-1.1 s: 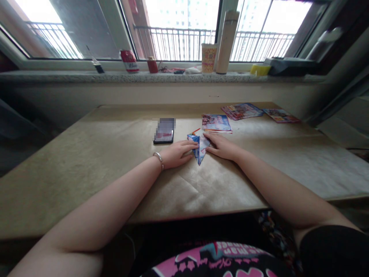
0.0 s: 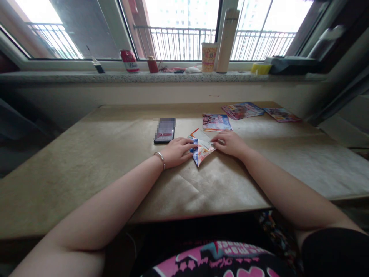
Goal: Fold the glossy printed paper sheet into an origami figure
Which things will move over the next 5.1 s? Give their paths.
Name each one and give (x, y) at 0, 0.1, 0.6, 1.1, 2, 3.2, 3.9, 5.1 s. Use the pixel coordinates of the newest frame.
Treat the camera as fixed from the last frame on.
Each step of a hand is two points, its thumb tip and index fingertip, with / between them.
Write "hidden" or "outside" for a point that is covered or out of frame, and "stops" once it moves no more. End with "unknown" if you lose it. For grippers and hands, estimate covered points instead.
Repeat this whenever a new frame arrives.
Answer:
left hand: (193, 154)/(198, 147) (193, 153)/(199, 147) (193, 154)/(196, 137) (193, 153)/(195, 131) (194, 157)/(200, 152) (197, 167)/(206, 154) stops
right hand: (214, 143)/(211, 144) (211, 148)/(210, 145) (209, 157)/(203, 146) (209, 157)/(202, 148) (212, 150)/(208, 143) (213, 145)/(211, 146) (214, 140)/(214, 141) (210, 138)/(217, 140)

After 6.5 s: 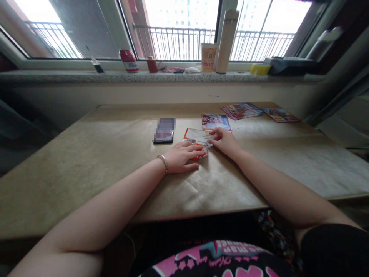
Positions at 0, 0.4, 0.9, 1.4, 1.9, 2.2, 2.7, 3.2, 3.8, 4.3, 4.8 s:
glossy printed origami paper: (199, 141) (199, 142) (201, 147) (202, 151) (201, 149) (201, 148) (198, 145) (196, 143) (194, 142) (194, 145) (197, 138)
left hand: (199, 167)/(205, 154) (199, 166)/(206, 154) (198, 162)/(202, 145) (198, 163)/(203, 137) (199, 166)/(203, 136) (200, 159)/(201, 132) (193, 151)/(196, 126) (199, 154)/(195, 126) (196, 146)/(196, 136) (195, 143)/(198, 141) (195, 143)/(195, 144)
right hand: (208, 141)/(210, 135) (208, 143)/(210, 143) (209, 146)/(211, 146) (208, 148)/(209, 148) (209, 146)/(209, 146) (206, 147)/(209, 147) (204, 145)/(206, 146) (205, 143)/(204, 142) (202, 147)/(199, 142) (203, 145)/(200, 145) (204, 143)/(203, 142)

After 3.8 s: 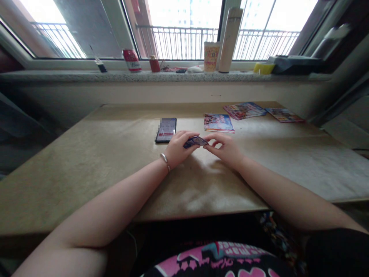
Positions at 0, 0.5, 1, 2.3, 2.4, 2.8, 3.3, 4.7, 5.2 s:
left hand: (199, 145)/(198, 136) (198, 143)/(201, 141) (198, 143)/(198, 143) (196, 145)/(198, 148) (195, 145)/(197, 148) (196, 143)/(196, 145) (195, 142)/(196, 143) (200, 146)/(199, 148) (199, 146)/(198, 148)

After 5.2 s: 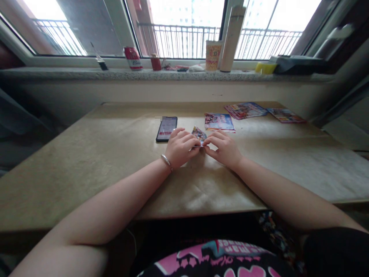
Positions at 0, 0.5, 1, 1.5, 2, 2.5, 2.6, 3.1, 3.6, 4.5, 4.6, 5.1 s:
left hand: (200, 145)/(199, 147) (201, 145)/(198, 148) (201, 145)/(196, 147) (201, 146)/(198, 148) (201, 146)/(197, 148) (200, 146)/(196, 148) (200, 147)/(196, 148) (194, 146)/(197, 147) (194, 147)/(198, 135) (200, 158)/(202, 152) (201, 159)/(203, 152) (202, 161)/(205, 150)
right hand: (205, 146)/(204, 147) (206, 145)/(205, 147) (208, 143)/(207, 146) (207, 145)/(206, 147) (207, 145)/(207, 147) (209, 143)/(209, 145) (211, 141)/(212, 142) (212, 138)/(214, 127) (216, 140)/(216, 140) (213, 148)/(210, 147) (212, 148)/(209, 147) (212, 150)/(207, 150)

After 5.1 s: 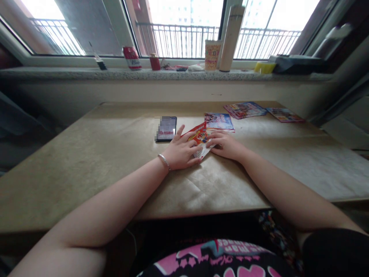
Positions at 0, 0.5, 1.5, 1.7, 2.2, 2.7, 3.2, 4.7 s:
left hand: (202, 160)/(204, 150) (201, 159)/(205, 149) (199, 152)/(200, 148) (200, 152)/(201, 150) (202, 155)/(204, 153) (200, 154)/(204, 150) (203, 155)/(204, 155) (204, 160)/(201, 156)
right hand: (212, 149)/(207, 149) (207, 143)/(208, 141) (212, 137)/(216, 137) (212, 137)/(215, 134) (214, 132)/(219, 136) (216, 135)/(218, 135) (215, 137)/(215, 136) (210, 142)/(215, 145)

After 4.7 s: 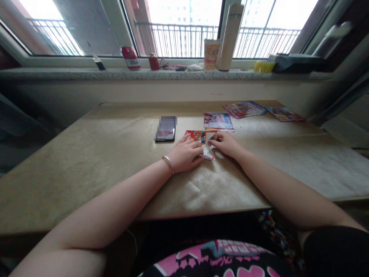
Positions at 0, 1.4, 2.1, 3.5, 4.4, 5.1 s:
glossy printed origami paper: (203, 142) (201, 146) (199, 143) (196, 143) (200, 133) (201, 135)
left hand: (203, 159)/(201, 156) (200, 155)/(204, 130) (199, 149)/(201, 125) (199, 145)/(200, 140) (196, 139)/(196, 141) (196, 140)/(195, 141)
right hand: (209, 142)/(214, 144) (206, 145)/(207, 145) (206, 142)/(201, 142) (203, 144)/(204, 144) (208, 142)/(208, 143) (209, 141)/(208, 141)

